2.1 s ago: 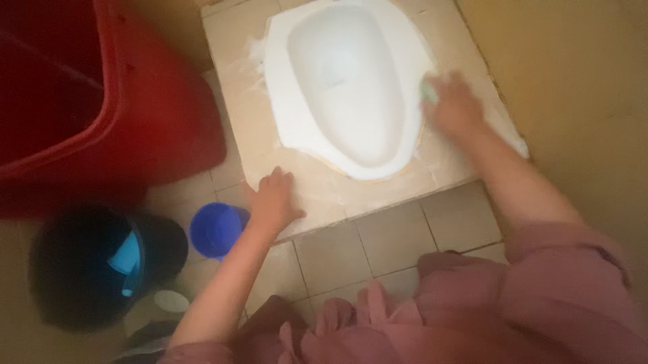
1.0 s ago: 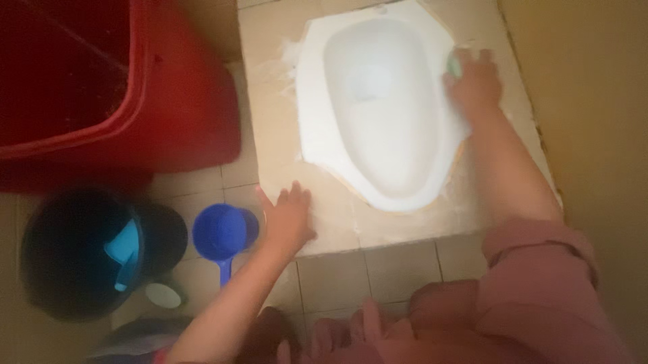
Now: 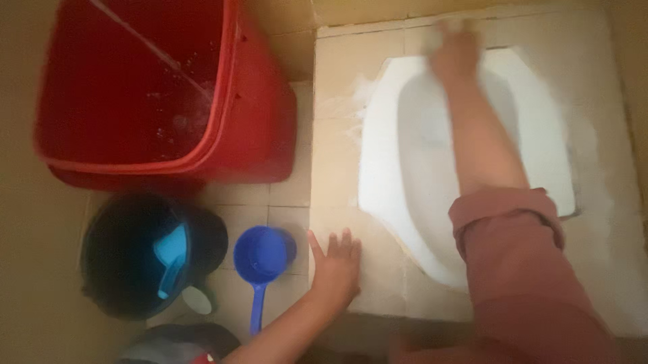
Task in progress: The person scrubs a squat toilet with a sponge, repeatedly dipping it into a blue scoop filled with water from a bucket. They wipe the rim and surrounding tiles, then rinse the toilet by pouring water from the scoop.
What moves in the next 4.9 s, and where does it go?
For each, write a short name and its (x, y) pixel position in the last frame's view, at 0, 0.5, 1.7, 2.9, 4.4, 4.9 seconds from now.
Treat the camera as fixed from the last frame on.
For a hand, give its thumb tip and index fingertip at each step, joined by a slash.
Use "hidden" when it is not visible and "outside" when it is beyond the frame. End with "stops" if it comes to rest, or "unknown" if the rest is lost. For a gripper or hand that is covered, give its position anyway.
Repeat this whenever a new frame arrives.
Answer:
green and white scrub brush: (446, 42) (402, 33) (323, 280) (427, 342) (583, 260) (593, 194)
left hand: (352, 281)/(355, 238) (350, 280)/(355, 241) (259, 264)/(248, 251) (315, 297)/(312, 277) (333, 332)/(335, 292) (336, 334)/(340, 284)
right hand: (419, 49)/(430, 22) (390, 40)/(402, 11) (325, 293)/(311, 274) (407, 352)/(417, 322) (554, 263)/(587, 244) (567, 198)/(603, 175)

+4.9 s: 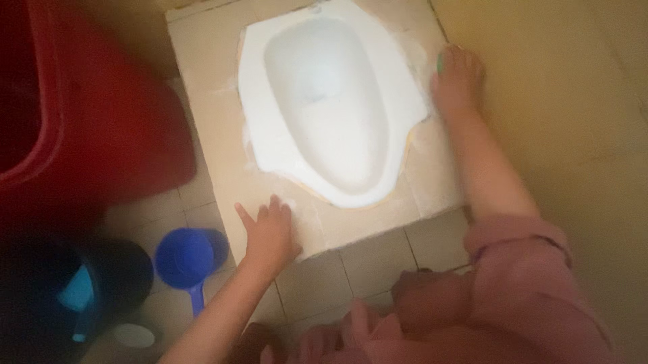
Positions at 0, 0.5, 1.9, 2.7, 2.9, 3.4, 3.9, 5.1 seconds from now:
green and white scrub brush: (449, 64) (430, 17) outside outside outside (171, 36) (204, 125) (332, 250)
left hand: (295, 251)/(283, 207) (299, 245)/(287, 198) (299, 231)/(292, 201) (297, 223)/(288, 198) (301, 228)/(291, 203) (310, 224)/(302, 211) (296, 247)/(287, 226) (278, 226)/(272, 207)
right hand: (434, 75)/(448, 46) (427, 22)/(430, 8) outside outside outside (174, 58)/(162, 32) (214, 142)/(192, 120) (338, 274)/(329, 247)

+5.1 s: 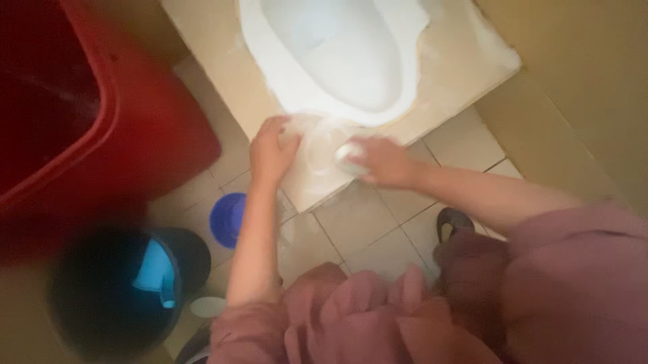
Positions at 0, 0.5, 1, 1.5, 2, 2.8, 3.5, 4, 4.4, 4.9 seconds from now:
green and white scrub brush: (352, 158) (445, 90) (480, 51) (461, 14) (454, 10) (435, 50) (380, 106) (314, 148) (329, 145) (329, 145)
dark blue water scoop: (231, 219) (231, 219) (231, 219) (231, 219) (231, 219) (231, 219) (231, 219) (231, 219) (231, 219) (249, 235)
left hand: (299, 137)/(289, 121) (348, 168)/(340, 154) (344, 173)/(325, 157) (346, 171)/(328, 148) (348, 172)/(330, 151) (344, 168)/(329, 149) (342, 174)/(326, 158) (249, 234)/(245, 232) (257, 244)/(256, 243) (250, 237)/(251, 237)
right hand: (363, 178)/(349, 156) (451, 106)/(455, 75) (476, 63)/(489, 36) (463, 20)/outside (463, 15)/outside (443, 54)/(437, 29) (386, 125)/(376, 105) (313, 193)/(292, 174) (248, 246)/(252, 246) (263, 240)/(265, 235)

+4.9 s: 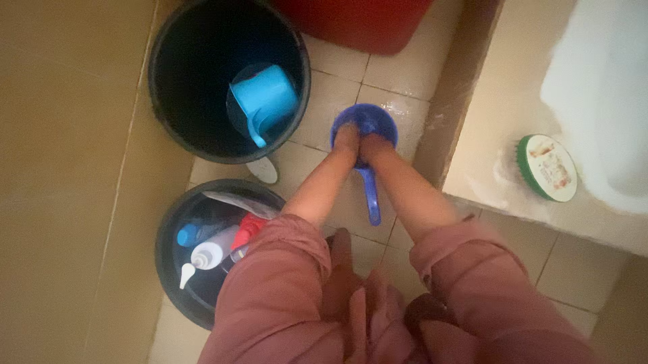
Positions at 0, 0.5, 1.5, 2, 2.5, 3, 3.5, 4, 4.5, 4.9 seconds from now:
green and white scrub brush: (549, 167) (549, 167) (549, 167) (549, 167) (549, 167) (549, 167) (549, 167) (549, 167) (572, 179) (569, 125)
dark blue water scoop: (363, 133) (367, 135) (369, 132) (368, 142) (386, 145) (386, 145) (388, 137) (371, 136) (392, 143) (424, 159)
left hand: (363, 137)/(359, 135) (362, 128)/(360, 127) (369, 124)/(366, 126) (370, 118)/(377, 126) (386, 106)/(401, 108) (497, 79)/(502, 61) (364, 126)/(356, 107) (346, 134)/(350, 121) (363, 139)/(360, 121) (397, 147)/(379, 119)
right hand: (360, 148)/(362, 144) (365, 150)/(369, 144) (365, 138)/(369, 138) (369, 129)/(364, 130) (411, 120)/(404, 117) outside (390, 114)/(382, 109) (467, 74)/(454, 68) (576, 198)/(607, 159) (594, 145)/(629, 106)

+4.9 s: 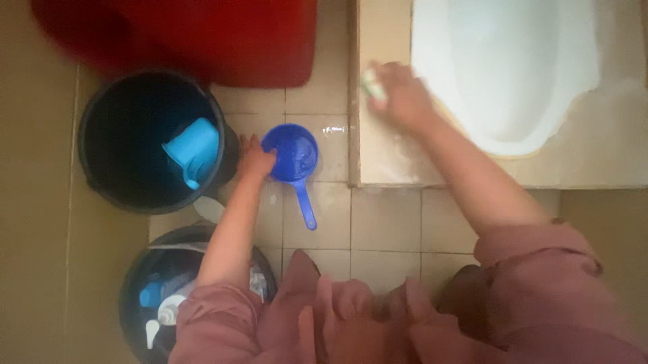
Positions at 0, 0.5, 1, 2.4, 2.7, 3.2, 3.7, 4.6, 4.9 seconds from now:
green and white scrub brush: (378, 87) (388, 86) (427, 83) (382, 136) (376, 176) (447, 116) (431, 135) (559, 126) (578, 124)
dark blue water scoop: (290, 153) (297, 142) stops
left hand: (273, 152)/(252, 135) (320, 144)/(300, 118) (373, 137)/(364, 108) (350, 137)/(343, 116) (347, 136)/(343, 114) (372, 155)/(372, 131) (392, 161)/(396, 135) (431, 161)/(435, 133) (431, 153)/(436, 127)
right hand: (375, 93)/(380, 58) (383, 96)/(393, 61) (422, 98)/(427, 60) (388, 155)/(374, 119) (385, 194)/(365, 162) (444, 129)/(455, 93) (438, 154)/(446, 116) (560, 129)/(588, 102) (575, 128)/(608, 101)

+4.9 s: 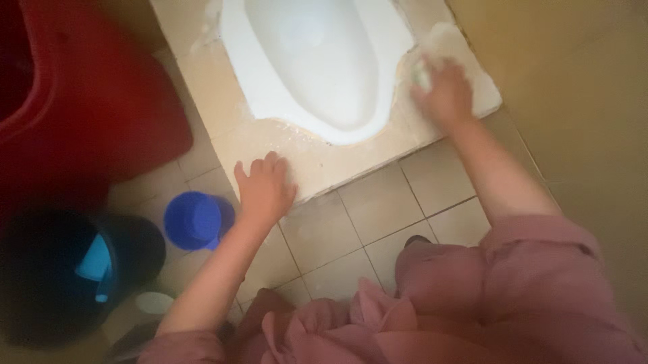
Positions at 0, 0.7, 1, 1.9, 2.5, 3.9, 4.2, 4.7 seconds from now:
green and white scrub brush: (427, 77) (404, 77) (335, 154) (223, 133) outside (219, 23) outside (209, 36)
left hand: (292, 186)/(282, 162) (283, 183)/(281, 180) (281, 189)/(274, 178) (251, 190)/(245, 170) (253, 172)/(248, 166) (262, 177)/(263, 175) (263, 185)/(262, 177) (259, 176)/(259, 173)
right hand: (406, 94)/(415, 59) (397, 92)/(398, 55) (336, 171)/(317, 147) (235, 149)/(200, 130) outside (218, 36)/(201, 7) (211, 19)/outside (211, 45)/(193, 19)

